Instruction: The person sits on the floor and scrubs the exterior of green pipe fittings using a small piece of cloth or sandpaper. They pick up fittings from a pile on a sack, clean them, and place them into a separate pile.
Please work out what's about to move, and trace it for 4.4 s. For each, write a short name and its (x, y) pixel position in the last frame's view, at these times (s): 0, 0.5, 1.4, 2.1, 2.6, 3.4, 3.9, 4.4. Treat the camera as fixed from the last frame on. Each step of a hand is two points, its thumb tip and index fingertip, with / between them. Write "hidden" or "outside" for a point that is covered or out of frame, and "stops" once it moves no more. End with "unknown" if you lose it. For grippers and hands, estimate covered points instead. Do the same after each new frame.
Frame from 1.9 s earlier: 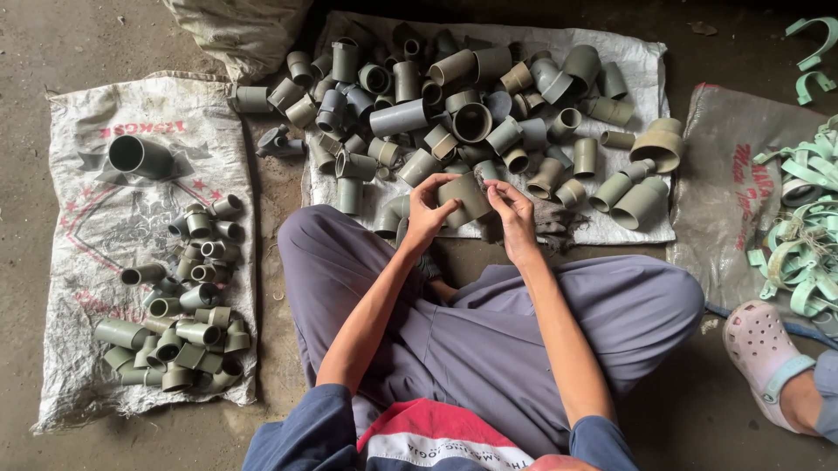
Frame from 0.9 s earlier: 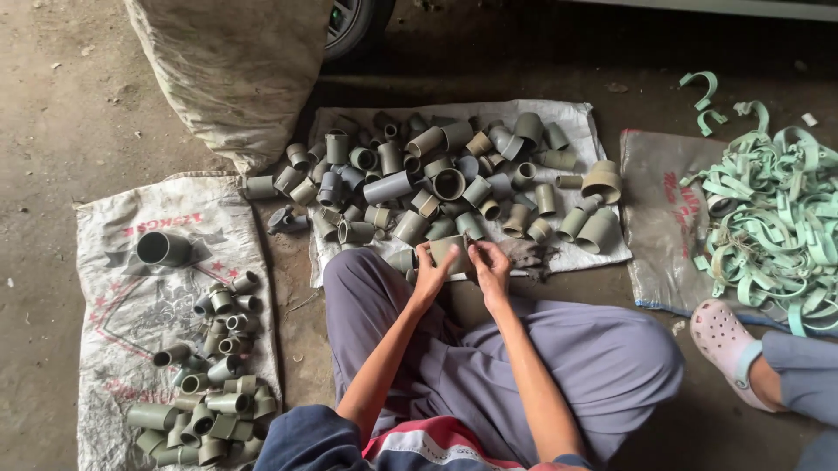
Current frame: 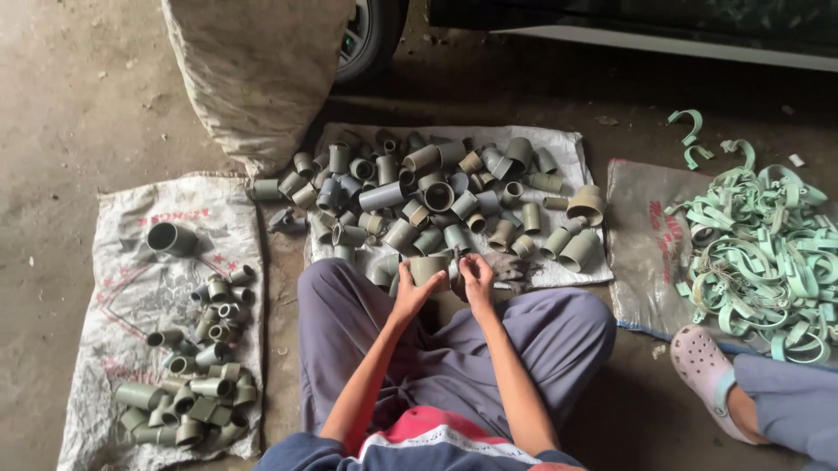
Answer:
wide olive-green pipe coupling: (429, 272) (429, 263) (426, 254) (430, 254) (432, 263) stops
left hand: (446, 269)/(415, 257) (432, 257)/(425, 258) (439, 250)/(422, 240) (425, 249)/(426, 236) (430, 259)/(411, 245) (440, 264)/(418, 247) stops
right hand: (462, 257)/(462, 259) (451, 255)/(451, 257) (445, 255)/(448, 250) (454, 252)/(454, 251) (452, 261)/(452, 260) stops

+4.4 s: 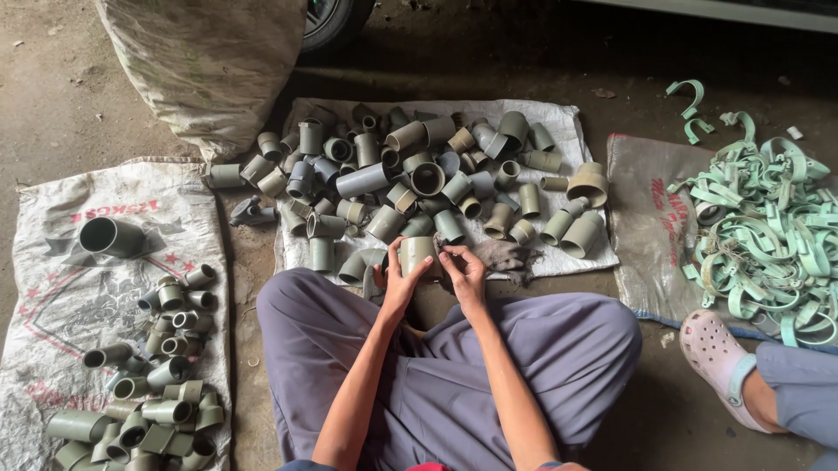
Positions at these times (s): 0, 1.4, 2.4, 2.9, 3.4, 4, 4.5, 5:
wide olive-green pipe coupling: (418, 256) (420, 258) (411, 256) (419, 262) (413, 260) (404, 263) (407, 260) (379, 256)
small gray scrap of sandpaper: (440, 251) (451, 253) (448, 251) (446, 254) (433, 264) (427, 265) (431, 254) (413, 247)
left hand: (430, 256)/(408, 238) (420, 256)/(394, 242) (410, 251)/(396, 245) (409, 259)/(400, 251) (408, 259)/(395, 253) (398, 257)/(384, 253) (400, 255)/(384, 250) (370, 251)/(350, 259)
right hand: (441, 253)/(441, 248) (456, 254)/(459, 245) (450, 251)/(452, 250) (448, 253)/(449, 250) (433, 266)/(436, 265) (428, 266)/(432, 263) (432, 256)/(434, 255) (416, 245)/(416, 249)

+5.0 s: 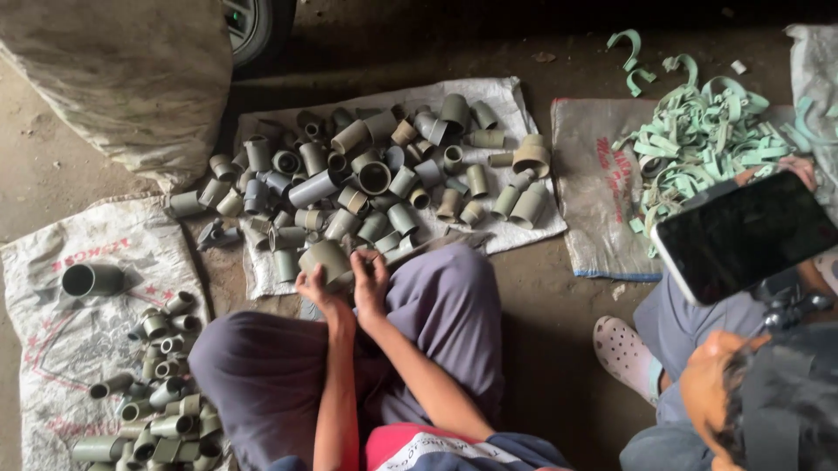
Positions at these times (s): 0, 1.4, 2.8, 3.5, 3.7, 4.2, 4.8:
wide olive-green pipe coupling: (326, 264) (369, 212) (358, 220) (389, 255) (373, 253) (384, 254) (362, 259)
small gray scrap of sandpaper: (354, 253) (387, 194) (384, 213) (411, 236) (391, 254) (404, 247) (386, 247)
left hand: (314, 262)/(300, 271) (355, 204)/(370, 204) (344, 206)/(363, 215) (372, 249)/(375, 253) (356, 252)/(360, 259) (367, 248)/(372, 253) (369, 253)/(348, 239)
right hand: (355, 250)/(357, 253) (386, 195)/(387, 197) (383, 220)/(386, 216) (412, 235)/(413, 235) (389, 257)/(392, 256) (405, 248)/(404, 251) (388, 254)/(387, 248)

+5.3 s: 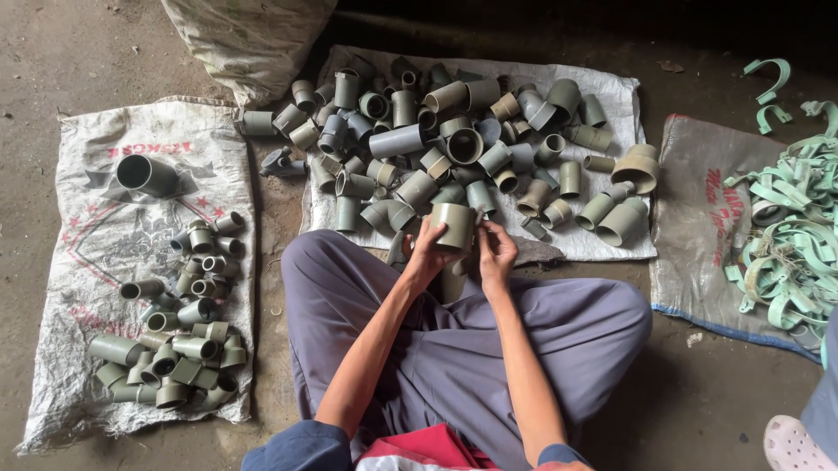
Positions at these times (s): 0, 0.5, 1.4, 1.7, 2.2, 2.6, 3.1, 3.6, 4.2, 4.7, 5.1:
small gray scrap of sandpaper: (479, 220) (490, 213) (473, 223) (492, 223) (486, 217) (489, 220) (469, 224) (487, 219) (464, 233) (488, 220) (481, 221)
left hand: (444, 221)/(440, 207) (459, 232)/(441, 206) (446, 220)/(443, 219) (452, 225)/(457, 229) (459, 234)/(440, 210) (457, 227)/(449, 219) (450, 224)/(445, 235) (448, 223)/(451, 226) (446, 223)/(434, 225) (457, 226)/(451, 221) (452, 225)/(445, 214)
right hand: (478, 228)/(479, 220) (490, 223)/(491, 218) (472, 229)/(473, 227) (488, 226)/(487, 223) (483, 226)/(484, 227) (485, 230)/(486, 233) (468, 232)/(469, 228) (488, 232)/(489, 225) (460, 241)/(463, 236) (484, 229)/(486, 226) (481, 230)/(482, 227)

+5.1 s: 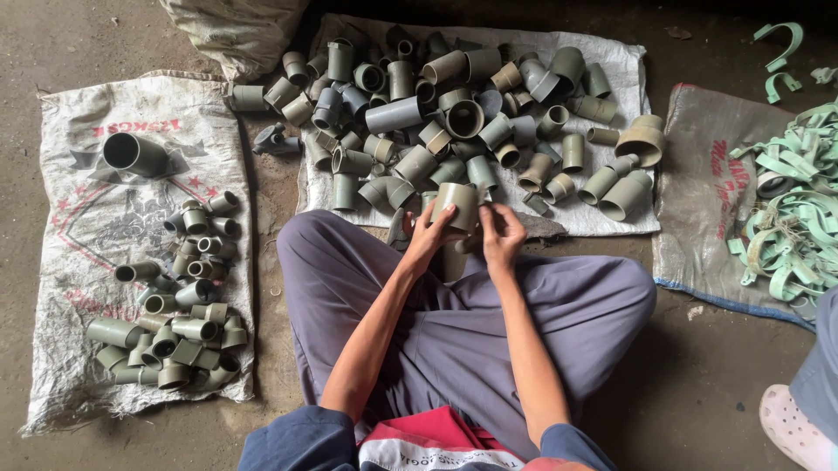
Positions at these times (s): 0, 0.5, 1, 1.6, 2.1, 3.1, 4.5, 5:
small gray scrap of sandpaper: (483, 199) (493, 196) (467, 208) (498, 197) (486, 201) (493, 198) stops
left hand: (453, 203)/(446, 192) (460, 209)/(440, 193) (446, 200)/(431, 187) (453, 202)/(446, 188) (474, 213)/(444, 191) (469, 222)/(442, 198) (478, 227)/(456, 213) (460, 209)/(464, 208)
right hand: (483, 208)/(484, 205) (491, 204)/(490, 201) (466, 218)/(471, 215) (496, 205)/(494, 203) stops

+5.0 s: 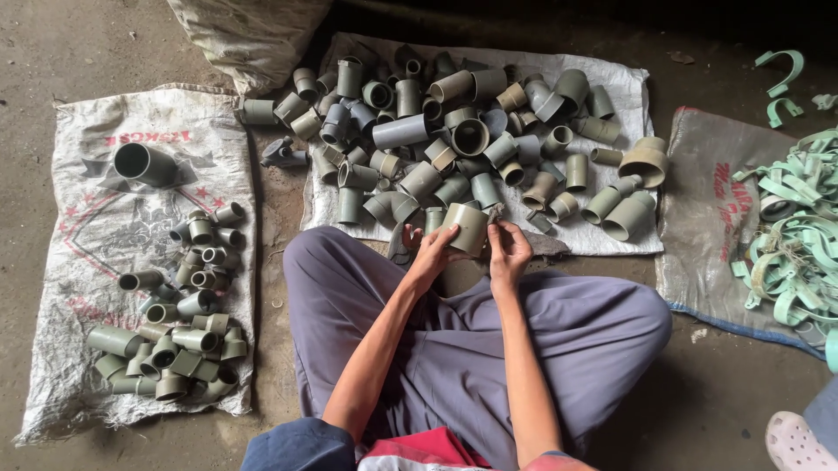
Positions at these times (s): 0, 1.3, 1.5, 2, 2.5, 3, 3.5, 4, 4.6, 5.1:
wide olive-green pipe coupling: (463, 229) (462, 227) (445, 217) (459, 224) (462, 227) (461, 230) (463, 229) (463, 223) (450, 219) (464, 233)
small gray scrap of sandpaper: (494, 215) (495, 214) (469, 230) (484, 213) (489, 212) (486, 215) (489, 214) (486, 214) (466, 228) (487, 215)
left hand: (460, 223)/(464, 222) (475, 241)/(447, 207) (448, 219)/(435, 210) (465, 225)/(438, 201) (457, 228)/(446, 204) (464, 230)/(447, 213) (455, 226)/(456, 216) (450, 223)/(451, 206) (450, 216)/(441, 206) (472, 241)/(458, 221)
right hand: (491, 225)/(495, 222) (498, 220)/(496, 217) (465, 236)/(468, 236) (488, 224)/(485, 217) (490, 222)/(491, 217) (488, 223)/(488, 217) (490, 223)/(490, 218) (487, 221)/(485, 218) (466, 234)/(468, 232) (490, 223)/(490, 218)

